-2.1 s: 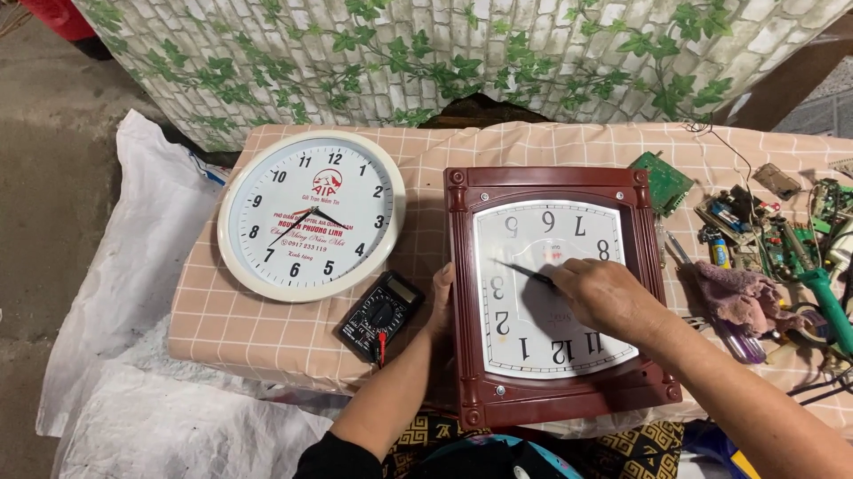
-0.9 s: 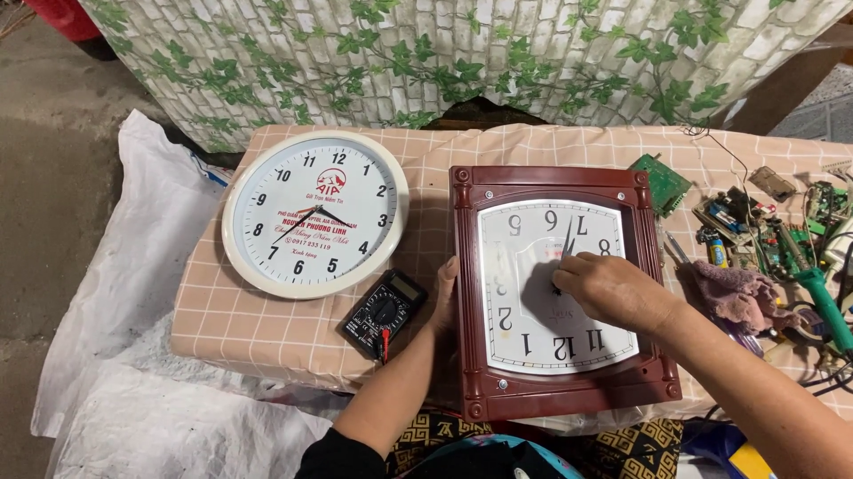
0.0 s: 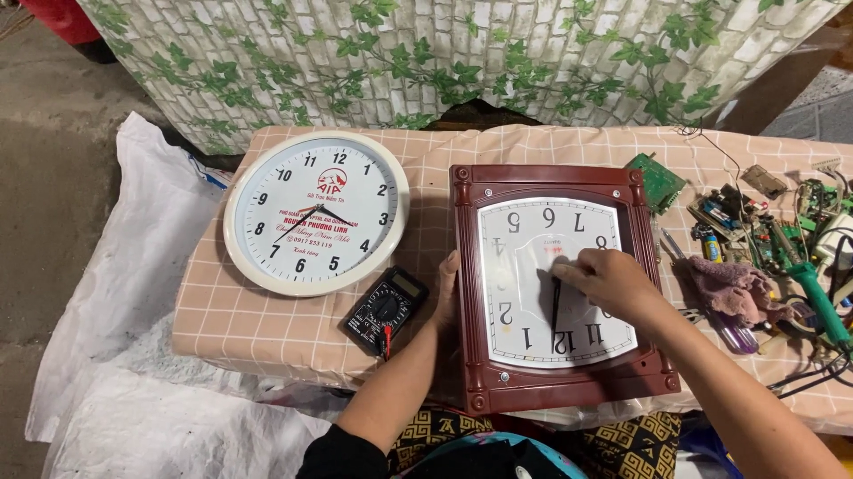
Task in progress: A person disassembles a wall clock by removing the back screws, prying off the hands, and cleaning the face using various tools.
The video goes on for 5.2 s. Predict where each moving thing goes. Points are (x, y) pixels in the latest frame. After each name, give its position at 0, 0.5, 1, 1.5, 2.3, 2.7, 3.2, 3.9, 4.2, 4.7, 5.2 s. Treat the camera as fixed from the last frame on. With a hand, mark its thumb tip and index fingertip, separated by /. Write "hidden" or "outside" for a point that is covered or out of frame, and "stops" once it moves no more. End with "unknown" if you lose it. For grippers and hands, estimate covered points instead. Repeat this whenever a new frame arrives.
black clock hands: (556, 298) (556, 298) (551, 300) (540, 260) (569, 257) (576, 255) (577, 310) (552, 297) (550, 300) (541, 293) (567, 259)
left hand: (446, 256)/(471, 255) (447, 259)/(471, 258) (422, 281)/(448, 279) (422, 286)/(449, 284) (450, 264)/(477, 264) (455, 263)/(480, 263) (459, 266)/(487, 266) (448, 258)/(478, 261) (455, 247)/(491, 252) (457, 239)/(507, 247) (453, 258)/(478, 263)
right hand: (567, 274)/(576, 285) (575, 280)/(568, 280) (567, 277)/(563, 283) (567, 275)/(562, 282) (572, 276)/(569, 278) (569, 284)/(565, 285) (566, 286)/(567, 287) (583, 271)/(578, 271) (571, 281)/(564, 279) (566, 287)/(557, 286) (564, 281)/(571, 289)

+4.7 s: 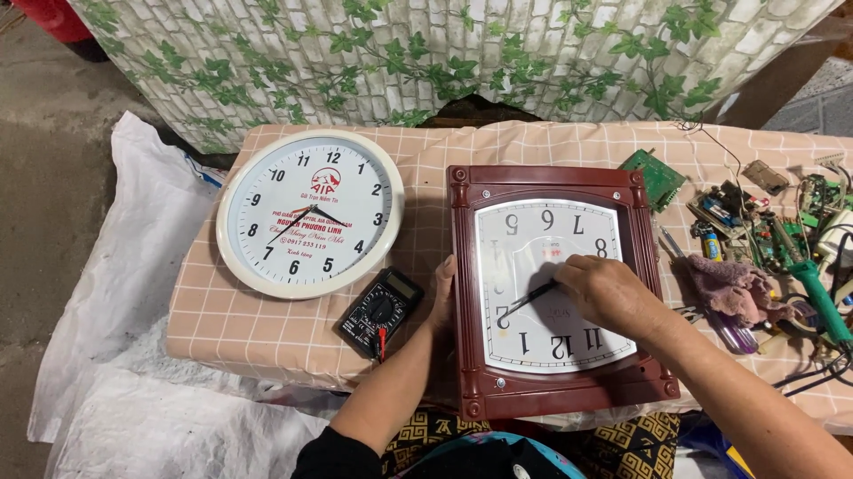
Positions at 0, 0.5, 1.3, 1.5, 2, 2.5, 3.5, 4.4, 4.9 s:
black clock hands: (537, 293) (563, 257) (570, 256) (565, 254) (578, 257) (549, 306) (543, 301) (556, 259) (557, 263)
left hand: (450, 239)/(500, 247) (449, 257)/(474, 262) (452, 242)/(487, 247) (447, 243)/(483, 246) (455, 247)/(502, 244) (448, 256)/(476, 250) stops

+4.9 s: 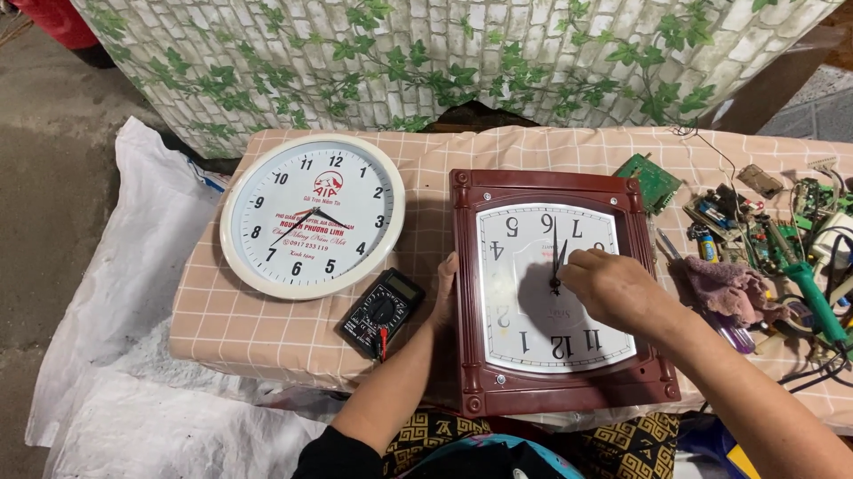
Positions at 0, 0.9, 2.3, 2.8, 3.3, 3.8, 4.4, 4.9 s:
black clock hands: (557, 262) (554, 278) (548, 301) (538, 282) (559, 257) (565, 263) (556, 283) (547, 302)
left hand: (447, 256)/(473, 253) (442, 257)/(467, 257) (428, 290)/(455, 288) (431, 292)/(458, 289) (418, 294)/(447, 292) (423, 298)/(450, 295) (454, 254)/(478, 254) (451, 251)/(477, 246)

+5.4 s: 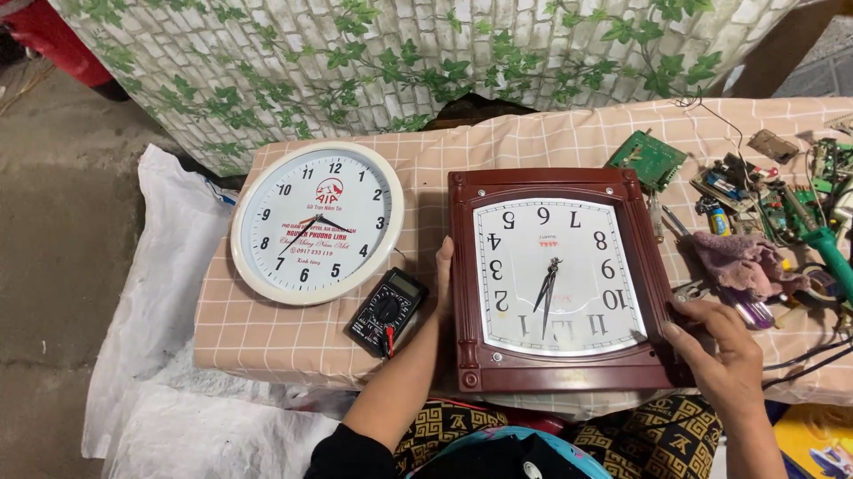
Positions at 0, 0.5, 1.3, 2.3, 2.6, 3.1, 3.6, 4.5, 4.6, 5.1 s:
maroon rectangular wall clock: (554, 277) (573, 280) (583, 281) (579, 282) (578, 283) (576, 284) (567, 279) (487, 216) (471, 209) (471, 216)
black clock hands: (548, 287) (548, 287) (566, 290) (602, 280) (548, 232) stops
pink cloth rag: (740, 263) (740, 263) (740, 263) (740, 263) (740, 263) (730, 270) (827, 239) (793, 230) stops
left hand: (458, 245)/(485, 238) (474, 246)/(455, 232) (562, 277)/(549, 275) (549, 282)/(556, 277) (533, 292)/(532, 233) (500, 299)/(454, 251) (493, 293)/(455, 257) (408, 277)/(364, 252) (393, 275)/(348, 254) (398, 280)/(355, 238)
right hand: (669, 328)/(675, 305) (691, 346)/(698, 323) (691, 348)/(695, 326) (688, 348)/(693, 326) (720, 332)/(730, 309) (746, 273)/(751, 257) outside (730, 304)/(744, 289) (733, 303)/(749, 290) (742, 309)/(765, 294)

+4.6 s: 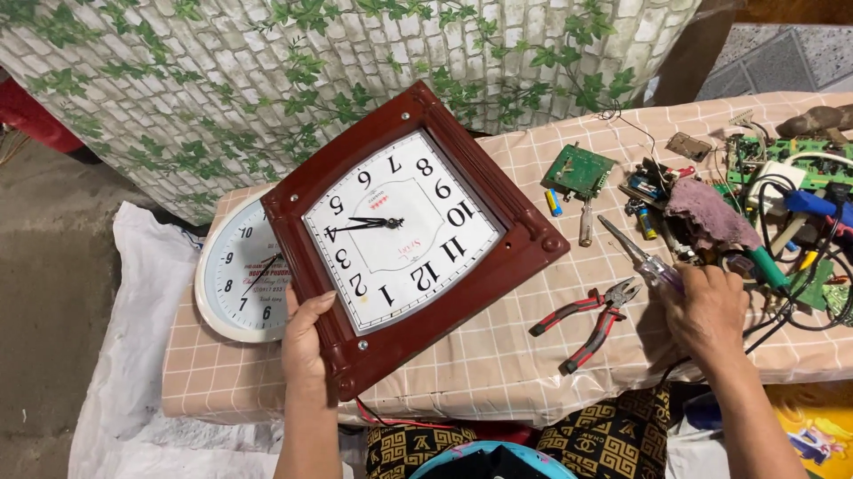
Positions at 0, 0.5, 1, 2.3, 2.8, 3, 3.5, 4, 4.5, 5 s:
maroon rectangular wall clock: (403, 229) (395, 236) (447, 276) (458, 265) (459, 261) (460, 256) (476, 241) (476, 219) (474, 214) (476, 222)
small clear tester screwdriver: hidden hidden hidden (628, 237) (656, 282) (662, 286) (660, 291) (656, 293) (646, 294) (543, 328)
left hand: (331, 300)/(295, 286) (330, 305)/(292, 270) (381, 317)/(352, 277) (399, 308)/(369, 268) (401, 308)/(371, 267) (402, 305)/(371, 263) (419, 289)/(383, 255) (429, 274)/(394, 242) (435, 276)/(396, 245) (439, 278)/(403, 250)
right hand: (662, 285)/(676, 271) (672, 290)/(692, 273) (651, 279)/(674, 254) (648, 255)/(647, 230) (691, 285)/(683, 289) (698, 289)/(687, 292) (695, 289)/(679, 287) (695, 294)/(680, 291) (687, 293)/(677, 294) (565, 329)/(566, 319)

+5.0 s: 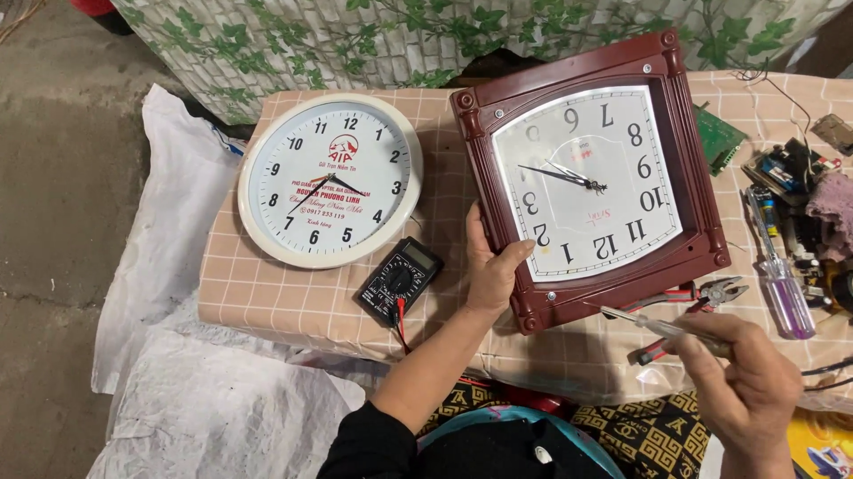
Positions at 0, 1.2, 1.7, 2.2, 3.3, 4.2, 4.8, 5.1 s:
maroon rectangular wall clock: (586, 184) (577, 201) (568, 203) (570, 202) stops
small clear tester screwdriver: (658, 326) (586, 295) (569, 290) stops
left hand: (529, 241)/(485, 199) (515, 242)/(476, 208) (519, 285)/(507, 242) (522, 287)/(511, 239) (526, 288)/(516, 237) (526, 289)/(514, 235) (542, 301)/(528, 267) (534, 298)/(528, 288)
right hand: (691, 335)/(692, 323) (592, 295)/(596, 286) (576, 285)/(586, 280) (572, 285)/(580, 283) (570, 291)/(571, 286) (570, 279)/(584, 267) (566, 278)/(579, 271) (570, 279)/(577, 272)

